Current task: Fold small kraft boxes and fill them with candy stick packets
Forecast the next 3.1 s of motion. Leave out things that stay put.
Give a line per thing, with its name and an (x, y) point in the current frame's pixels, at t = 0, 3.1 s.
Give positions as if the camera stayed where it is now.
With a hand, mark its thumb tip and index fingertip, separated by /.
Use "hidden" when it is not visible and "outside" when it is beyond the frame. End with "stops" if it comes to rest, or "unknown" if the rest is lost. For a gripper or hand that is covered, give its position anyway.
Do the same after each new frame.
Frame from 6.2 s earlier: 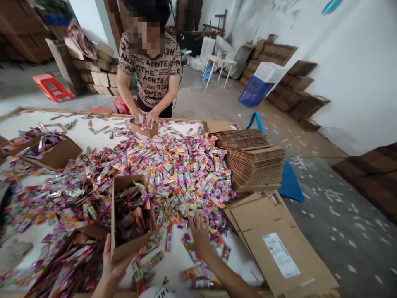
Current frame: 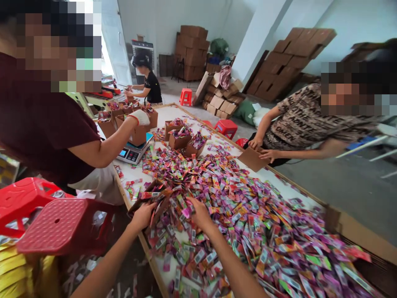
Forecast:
left hand: (153, 212)/(159, 204) outside/(225, 268)
right hand: (190, 210)/(181, 196) outside

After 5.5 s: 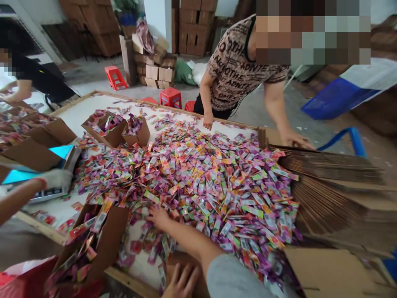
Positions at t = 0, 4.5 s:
small kraft box: (186, 274) (153, 216)
left hand: (193, 297)/(204, 279) (133, 221)/(145, 213)
right hand: (154, 232)/(148, 223) (188, 212)/(188, 202)

